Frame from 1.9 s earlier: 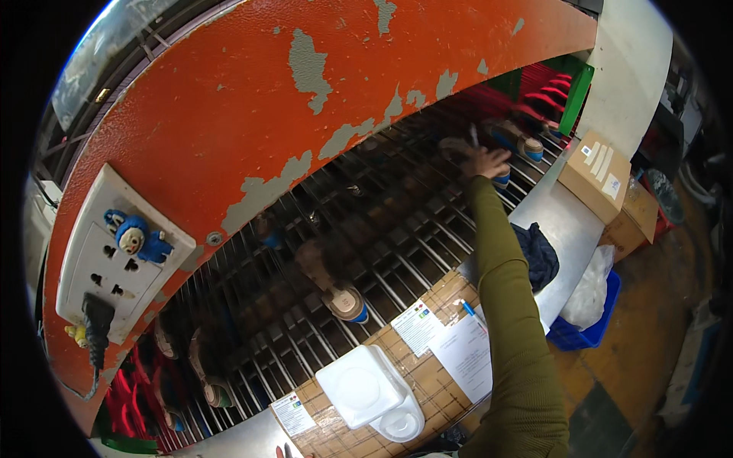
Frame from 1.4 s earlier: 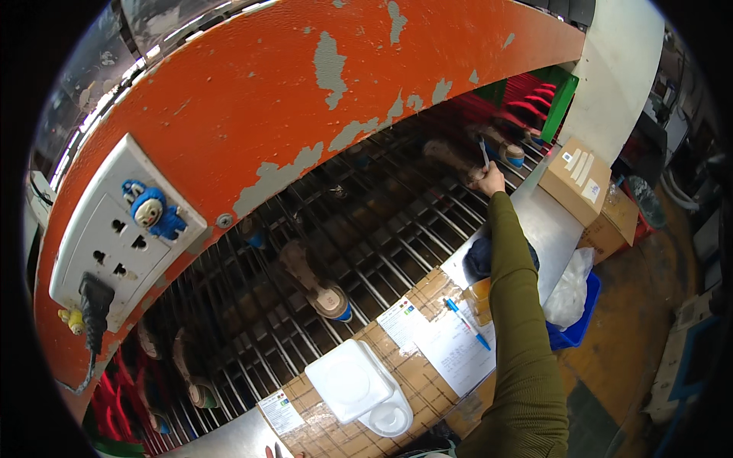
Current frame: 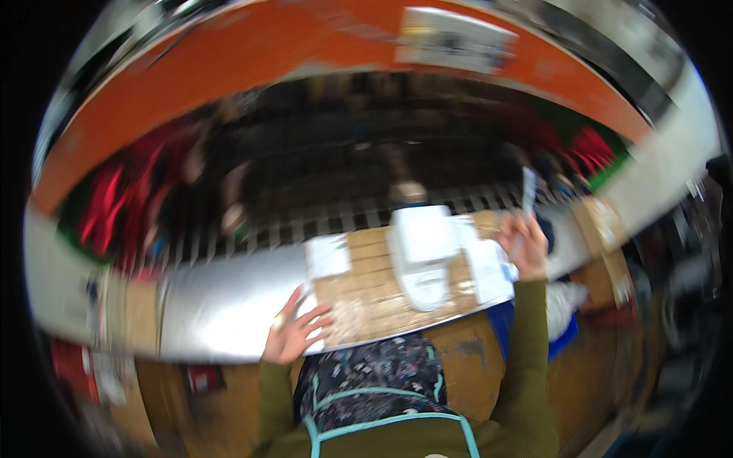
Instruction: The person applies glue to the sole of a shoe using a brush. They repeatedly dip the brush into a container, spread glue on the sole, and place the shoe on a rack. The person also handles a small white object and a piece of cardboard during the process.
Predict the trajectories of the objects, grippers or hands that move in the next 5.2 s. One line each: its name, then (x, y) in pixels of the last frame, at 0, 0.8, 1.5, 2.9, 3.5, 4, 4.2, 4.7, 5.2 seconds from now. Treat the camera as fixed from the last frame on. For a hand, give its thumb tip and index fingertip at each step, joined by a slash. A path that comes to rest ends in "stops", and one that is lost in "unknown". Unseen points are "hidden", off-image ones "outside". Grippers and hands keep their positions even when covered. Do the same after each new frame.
white toothbrush with black bristles: (527, 206) (433, 303) (407, 304) (365, 298) (385, 274) (387, 298) (391, 319) (335, 260) (348, 280)
square piece of brown cardboard: (141, 315) (139, 318) (185, 296) (319, 296) (320, 293) (323, 295) (321, 294) (314, 275) (314, 277)
left hand: (280, 310)/(298, 289) (142, 330)/(125, 339) (187, 320)/(179, 310) (355, 344)/(337, 314) (357, 337)/(336, 308) (356, 340)/(336, 310) (355, 335)/(333, 306) (347, 314)/(321, 285) (346, 312)/(321, 288)
right hand: (531, 206)/(525, 232) (442, 294)/(433, 318) (417, 308)/(402, 320) (377, 329)/(366, 300) (390, 289)/(391, 270) (394, 321)/(392, 300) (397, 334)/(397, 314) (348, 280)/(338, 253) (362, 310)/(351, 278)

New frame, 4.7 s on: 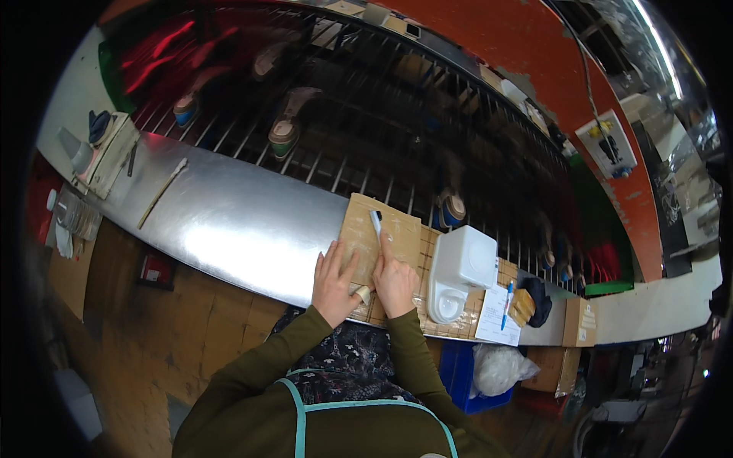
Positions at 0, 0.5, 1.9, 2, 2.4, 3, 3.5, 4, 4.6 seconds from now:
white toothbrush with black bristles: (380, 234) (381, 258) (412, 271) (430, 281) (433, 305) (421, 260) (415, 273) (418, 280) (413, 285)
square piece of brown cardboard: (379, 243) (377, 247) (377, 241) (375, 249) (356, 256) (389, 275) (394, 279) (399, 284) (398, 286)
left hand: (363, 288)/(355, 250) (365, 287)/(355, 253) (369, 283)/(360, 250) (363, 288)/(353, 253) (355, 332)/(371, 304) (371, 294)/(395, 284) (391, 300)/(415, 294) (395, 306)/(426, 297) (408, 301)/(426, 294)
right hand: (381, 258)/(387, 229) (378, 291)/(387, 258) (415, 278)/(411, 269) (444, 284)/(441, 277) (440, 311)/(431, 293) (424, 270)/(421, 255) (416, 283)/(416, 269) (416, 289)/(417, 276) (409, 298)/(410, 284)

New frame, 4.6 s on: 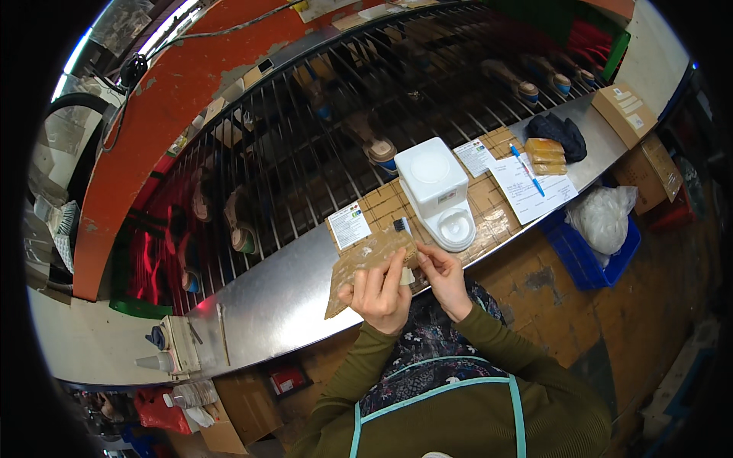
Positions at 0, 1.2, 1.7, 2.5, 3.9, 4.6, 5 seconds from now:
white toothbrush with black bristles: (413, 242) (401, 245) (384, 215) (385, 218) (385, 226) (374, 229) (377, 227)
square piece of brown cardboard: (370, 264) (347, 270) (342, 264) (345, 263) (342, 266) (339, 273) (341, 273)
left hand: (396, 267)/(398, 250) (370, 280)/(366, 266) (353, 285)/(344, 268) (363, 282)/(358, 263) (367, 279)/(364, 263) (363, 288)/(363, 268) (366, 290)/(366, 272)
right hand: (419, 255)/(412, 242) (410, 255)/(402, 242) (388, 220)/(385, 211) (393, 223)/(387, 212) (390, 232)/(385, 221) (380, 230)/(376, 223) (378, 226)/(372, 223)

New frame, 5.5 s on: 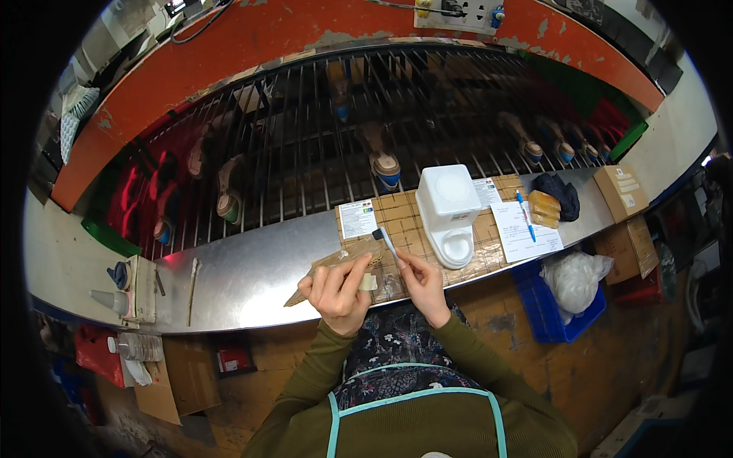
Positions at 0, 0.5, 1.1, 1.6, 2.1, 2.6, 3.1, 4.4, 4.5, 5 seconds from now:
white toothbrush with black bristles: (395, 254) (385, 233) (411, 254) (404, 266) (408, 267) (411, 261) (413, 265) (413, 272) (415, 272) (415, 267)
square piece of brown cardboard: (336, 268) (339, 262) (326, 249) (314, 259) stops
left hand: (355, 278)/(365, 252) (358, 283)/(362, 266) (348, 275)/(353, 258) (388, 273)/(380, 263) (398, 257)/(393, 260) (385, 263)/(381, 261) (389, 266)/(386, 263) (397, 286)/(391, 284) (397, 288)/(391, 287) (409, 279)/(406, 269)
right hand: (399, 262)/(395, 249) (389, 237)/(387, 228) (418, 257)/(403, 247) (410, 271)/(400, 258) (411, 278)/(405, 263) (413, 270)/(408, 257) (418, 264)/(401, 262) (417, 269)/(403, 270) (419, 269)/(405, 269) (420, 271)/(414, 272)

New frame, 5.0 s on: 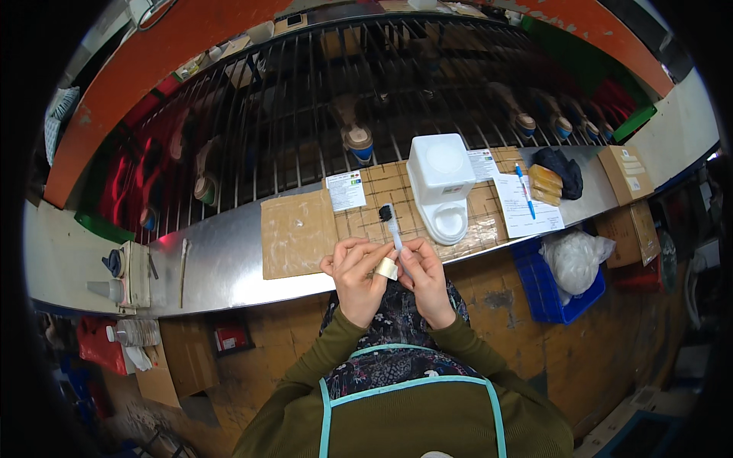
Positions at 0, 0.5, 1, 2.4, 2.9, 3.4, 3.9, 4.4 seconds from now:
white toothbrush with black bristles: (399, 244) (397, 250) (402, 253) (478, 234) (474, 235) (485, 235) stops
square piece of brown cardboard: (298, 235) (298, 235) (298, 235) (237, 252) (212, 265) stops
left hand: (393, 257)/(390, 247) (384, 251)/(379, 246) (377, 262)/(375, 252) (272, 260)/(219, 250) (291, 260)/(260, 244) (349, 241)/(338, 229) (372, 240)/(373, 226) (365, 244)/(368, 235)
right hand: (405, 248)/(398, 250) (404, 250)/(394, 253) (410, 247)/(394, 247) (485, 240)/(482, 235) (476, 240)/(473, 233) (417, 260)/(419, 250) (373, 287)/(380, 240) (361, 287)/(370, 237)

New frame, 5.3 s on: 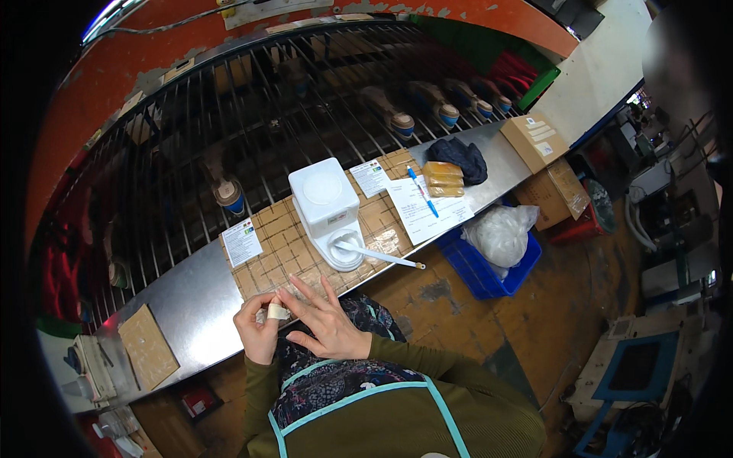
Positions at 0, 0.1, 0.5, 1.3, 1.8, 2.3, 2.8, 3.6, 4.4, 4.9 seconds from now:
beige strappy sandal on a blue last: (387, 112) (387, 112) (387, 112) (387, 112) (387, 112) (387, 112) (387, 112) (379, 113) (407, 106) (302, 292)
left hand: (274, 299)/(273, 299) (274, 297)/(274, 297) (256, 290)/(262, 291) (273, 294)/(272, 290) (276, 292)/(273, 291) (253, 287)/(258, 287) (232, 293)/(225, 286) (230, 301)/(222, 290) (232, 297)/(210, 284) (276, 339)/(294, 265)
right hand: (289, 336)/(282, 289) (289, 332)/(282, 287) (292, 321)/(286, 277) (289, 318)/(283, 277) (292, 318)/(289, 275) (295, 324)/(285, 298) (546, 187)/(527, 206) (392, 123)/(405, 100) (417, 84)/(451, 53) (361, 295)/(385, 174)

